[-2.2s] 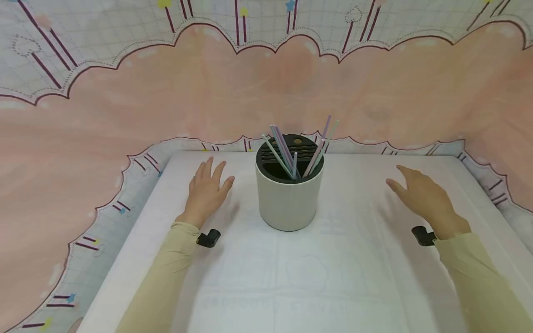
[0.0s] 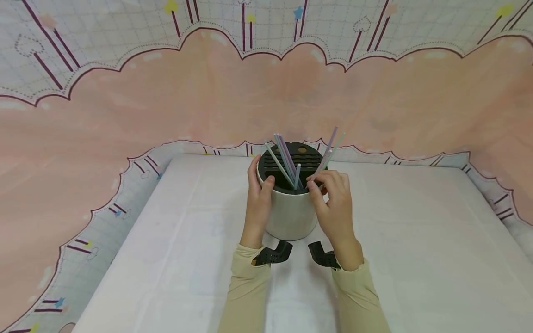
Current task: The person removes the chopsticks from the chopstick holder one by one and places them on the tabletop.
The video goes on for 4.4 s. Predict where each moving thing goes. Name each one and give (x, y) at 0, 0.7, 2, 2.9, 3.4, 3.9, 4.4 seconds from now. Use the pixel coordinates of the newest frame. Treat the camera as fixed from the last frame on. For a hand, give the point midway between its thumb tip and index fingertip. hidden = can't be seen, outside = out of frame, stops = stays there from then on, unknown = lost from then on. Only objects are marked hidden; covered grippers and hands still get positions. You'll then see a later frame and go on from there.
pink straw-like chopstick: (317, 172) (348, 167) (385, 172) (336, 214) (332, 222) stops
right hand: (305, 181) (322, 173) (372, 168) (329, 207) (326, 218) (326, 214) (330, 181)

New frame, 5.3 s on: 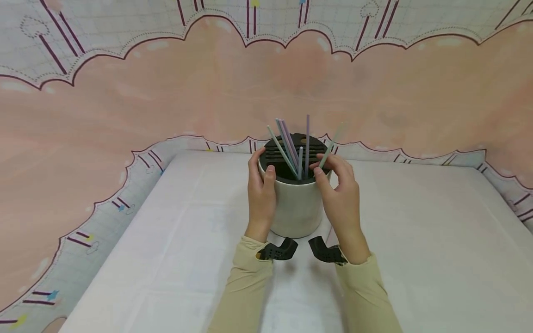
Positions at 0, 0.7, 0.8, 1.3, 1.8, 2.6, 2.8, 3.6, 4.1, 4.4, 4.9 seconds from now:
green straw-like chopstick: (326, 155) (316, 160) (324, 158) (355, 148) (404, 154) (376, 171) (364, 182) (348, 215) (345, 218) stops
right hand: (312, 163) (302, 169) (306, 167) (332, 155) (390, 150) (370, 163) (363, 170) (347, 201) (346, 203) (345, 201) (345, 173)

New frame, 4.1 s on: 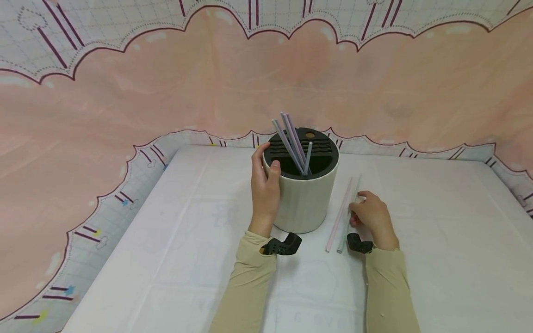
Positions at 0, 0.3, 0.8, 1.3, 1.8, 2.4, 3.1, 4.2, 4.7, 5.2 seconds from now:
purple straw-like chopstick: (297, 146) (297, 146) (297, 146) (297, 146) (297, 146) (311, 163) (329, 162) (445, 146) (385, 175) (377, 199)
right hand: (351, 199) (349, 197) (350, 168) (339, 155) (303, 157) (300, 170) (310, 165) (416, 140) (370, 157) (361, 183)

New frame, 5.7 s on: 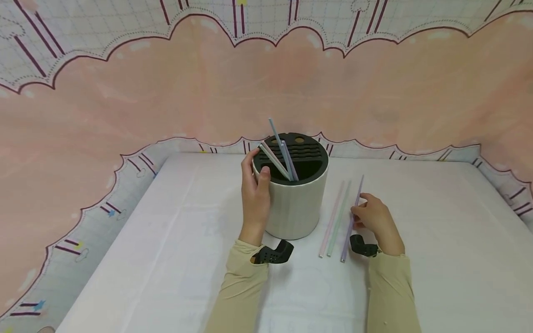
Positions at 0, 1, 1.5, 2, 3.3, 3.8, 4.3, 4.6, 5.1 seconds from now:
blue straw-like chopstick: (288, 162) (288, 162) (288, 162) (290, 164) (379, 153) (422, 158) (380, 167) (364, 188) (356, 218)
right hand: (350, 201) (351, 169) (318, 168) (289, 175) (359, 150) (416, 152) (373, 160) (359, 176) (355, 197)

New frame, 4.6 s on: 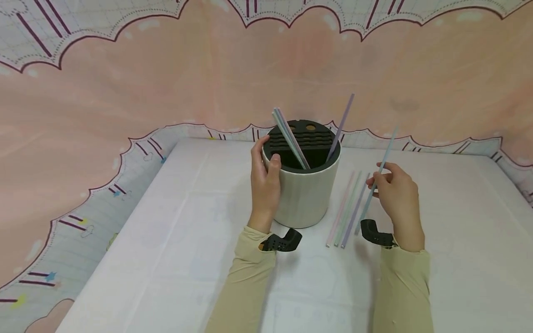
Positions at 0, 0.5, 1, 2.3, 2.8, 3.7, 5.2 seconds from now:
blue straw-like chopstick: (376, 180) (366, 210) (365, 211) hidden (372, 220) stops
purple straw-like chopstick: (340, 130) (340, 130) (340, 130) (340, 130) (292, 143) (338, 145) (396, 205)
right hand: (371, 167) (366, 189) (366, 192) (340, 149) (296, 161) (313, 157) (384, 185)

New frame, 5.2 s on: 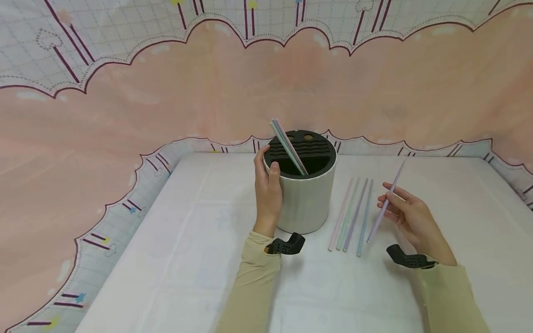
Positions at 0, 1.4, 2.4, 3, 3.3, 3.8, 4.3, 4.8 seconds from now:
purple straw-like chopstick: (386, 203) (379, 212) (357, 208) stops
right hand: (380, 189) (379, 198) (376, 193) (365, 158) (337, 146) (298, 157) (289, 161) (292, 167)

